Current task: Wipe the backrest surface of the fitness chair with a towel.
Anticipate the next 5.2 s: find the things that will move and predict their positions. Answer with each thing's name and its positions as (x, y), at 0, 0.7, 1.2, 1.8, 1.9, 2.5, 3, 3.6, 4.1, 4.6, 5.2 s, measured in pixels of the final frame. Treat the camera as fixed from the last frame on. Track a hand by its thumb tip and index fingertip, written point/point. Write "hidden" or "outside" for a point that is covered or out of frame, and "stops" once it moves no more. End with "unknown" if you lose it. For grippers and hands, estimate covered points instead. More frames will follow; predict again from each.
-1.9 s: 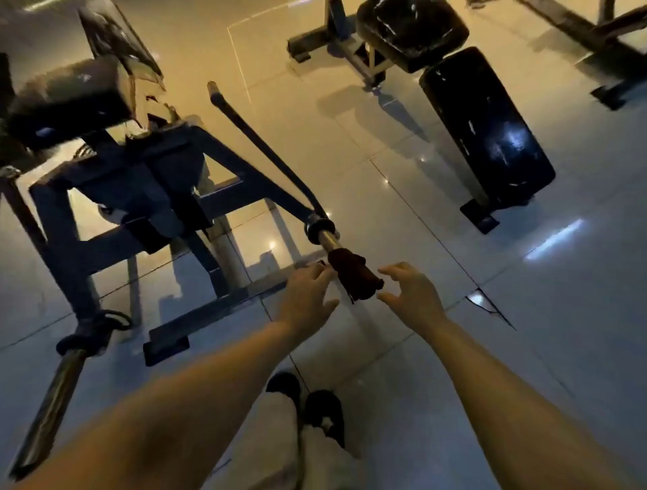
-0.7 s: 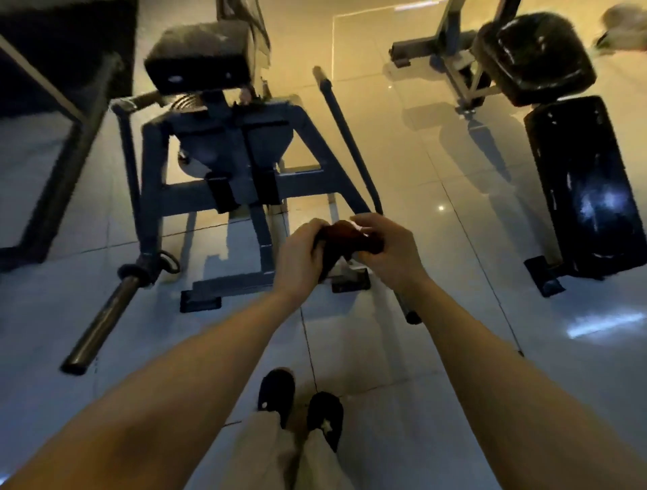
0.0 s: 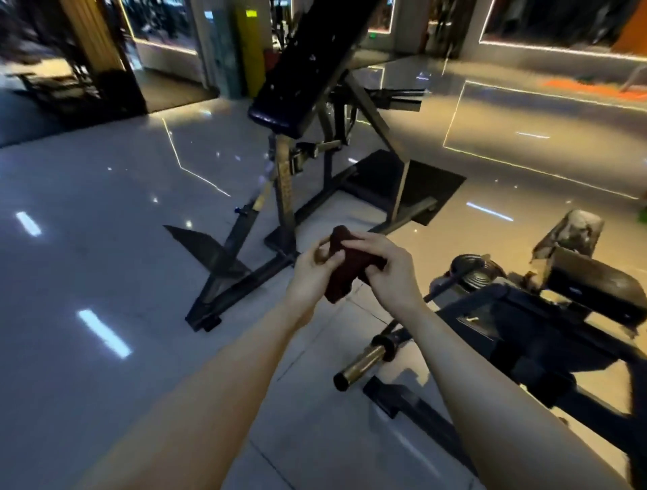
dark red towel: (349, 264) (276, 164) (329, 84) (355, 24) (359, 16) (363, 5) outside (360, 4) (370, 1) stops
left hand: (343, 252)/(342, 238) (269, 145)/(267, 127) (323, 84)/(325, 64) (349, 26)/(351, 4) (353, 20)/outside (357, 13)/(354, 1) (347, 20)/(345, 5) stops
right hand: (374, 275)/(345, 244) (279, 150)/(272, 135) (332, 84)/(332, 69) (356, 25)/(358, 10) (362, 15)/outside (367, 5)/outside outside (353, 2)/outside outside outside (356, 1)/outside

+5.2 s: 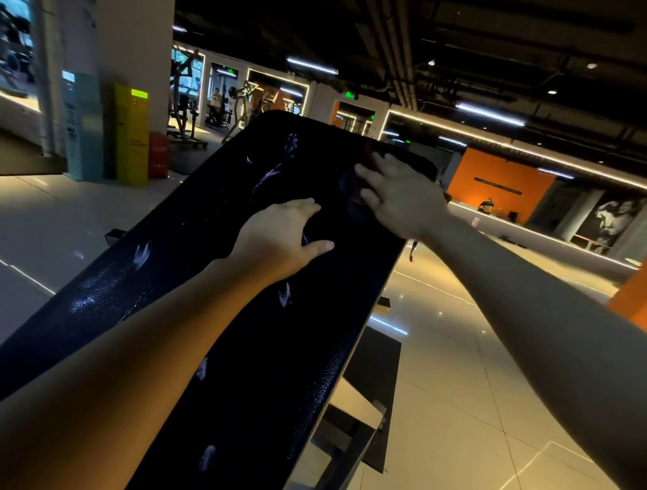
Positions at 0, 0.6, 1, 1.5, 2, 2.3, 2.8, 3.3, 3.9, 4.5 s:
dark red towel: (382, 190) (371, 219) (362, 227) (377, 219) (361, 201) (352, 235) (337, 223) (308, 258) (302, 308) (300, 292)
left hand: (333, 239)/(320, 195) (326, 249)/(317, 204) (328, 259)/(317, 216) (330, 266)/(321, 221) (320, 286)/(305, 236) (315, 317)/(285, 251) (292, 344)/(256, 271) (282, 364)/(243, 292) (270, 380)/(230, 307) (257, 401)/(216, 328)
right hand: (363, 188)/(359, 160) (366, 230)/(355, 194) (358, 242)/(348, 204) (370, 221)/(362, 191) (344, 210)/(340, 177) (347, 246)/(333, 208) (326, 234)/(321, 196) (287, 272)/(282, 228) (293, 337)/(282, 286) (275, 308)/(268, 259)

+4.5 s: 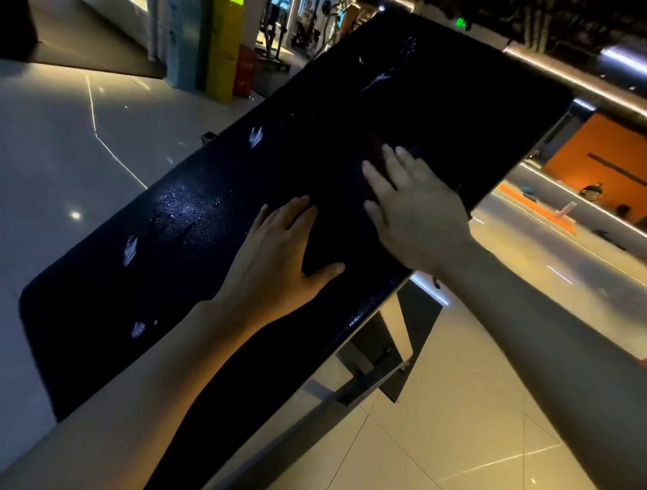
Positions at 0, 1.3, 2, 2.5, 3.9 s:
dark red towel: (394, 192) (370, 179) (407, 167) (405, 169) (369, 231)
left hand: (344, 266)/(316, 205) (348, 264)/(313, 209) (341, 266)/(306, 208) (338, 267)/(302, 213) (274, 353)/(243, 270)
right hand: (369, 200)/(370, 156) (338, 190)/(344, 144) (377, 170)/(383, 134) (375, 172)/(378, 130) (341, 237)/(334, 185)

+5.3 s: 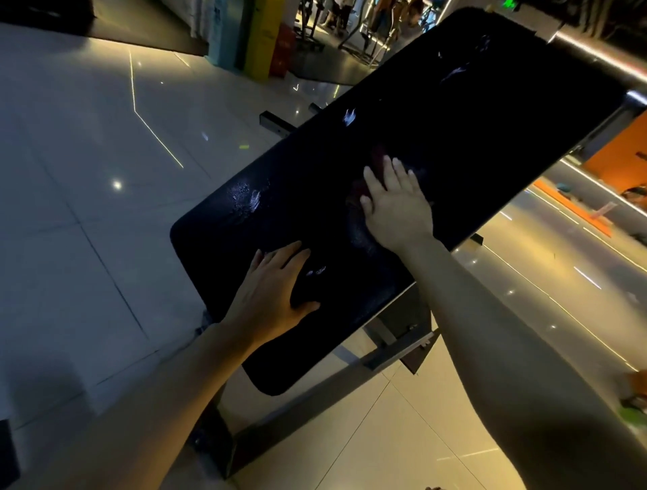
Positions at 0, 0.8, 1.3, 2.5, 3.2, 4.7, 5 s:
dark red towel: (384, 194) (400, 192) (380, 198) (306, 297) (325, 258) (256, 323) (328, 297)
left hand: (319, 301)/(308, 243) (320, 302)/(307, 242) (304, 308)/(286, 246) (269, 342)/(252, 286) (241, 346)/(220, 283) (217, 354)/(207, 297) (247, 344)/(239, 302)
right hand: (367, 194)/(373, 165) (377, 192)/(392, 159) (361, 197)/(372, 167) (275, 300)/(275, 255) (300, 259)/(310, 222) (231, 342)/(230, 297) (297, 301)/(303, 265)

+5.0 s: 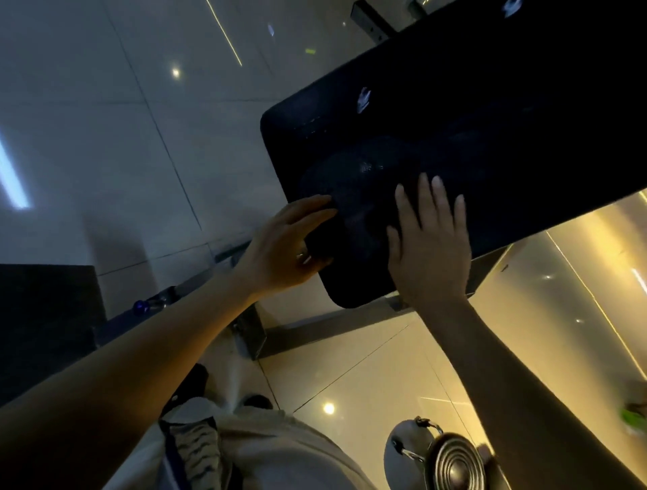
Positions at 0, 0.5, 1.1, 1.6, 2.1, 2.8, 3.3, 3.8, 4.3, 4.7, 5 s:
dark red towel: (427, 227) (497, 231) (398, 215) (413, 224) (448, 215) (479, 168) (487, 179) (511, 158) (422, 199) (429, 204) (456, 213)
left hand: (333, 253)/(329, 209) (354, 264)/(351, 217) (322, 240)/(317, 192) (340, 236)/(329, 190) (364, 241)/(356, 193) (406, 228)/(406, 181) (415, 216)/(416, 164) (417, 216)/(417, 163) (367, 224)/(345, 179) (359, 222)/(352, 186) (389, 208)/(376, 175)
right hand: (392, 222)/(406, 186) (468, 218)/(494, 183) (360, 213)/(371, 170) (380, 227)/(386, 187) (416, 211)/(429, 177) (449, 171)/(467, 130) (459, 184)/(472, 145) (485, 159)/(494, 125) (388, 199)/(398, 153) (386, 196)/(398, 150) (428, 208)/(446, 186)

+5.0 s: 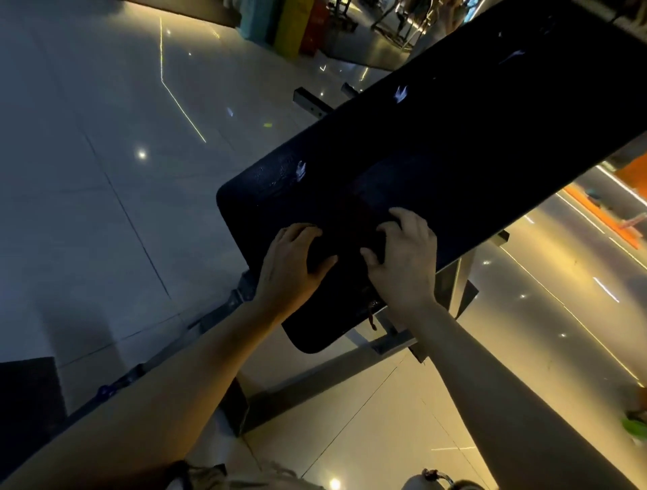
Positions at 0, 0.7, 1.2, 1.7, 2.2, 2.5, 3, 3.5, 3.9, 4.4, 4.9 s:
dark red towel: (389, 253) (437, 185) (393, 243) (418, 217) (336, 238) (384, 246) (297, 278) (408, 261) (362, 238) (377, 250) (423, 269)
left hand: (333, 257)/(319, 230) (344, 250)/(339, 215) (326, 260)/(325, 231) (321, 246)/(319, 217) (269, 255)/(268, 229) (267, 263)/(263, 235) (256, 257)/(250, 239) (313, 287)/(312, 265) (257, 270)/(253, 246) (305, 285)/(299, 259) (349, 310)/(335, 280)
right hand: (366, 252)/(378, 232) (413, 222)/(430, 191) (351, 255)/(357, 211) (380, 202)/(397, 169) (300, 230)/(308, 195) (348, 242)/(355, 208) (259, 281)/(262, 239) (374, 255)/(390, 222) (326, 226)/(342, 192) (333, 252)/(341, 210) (394, 264)/(393, 226)

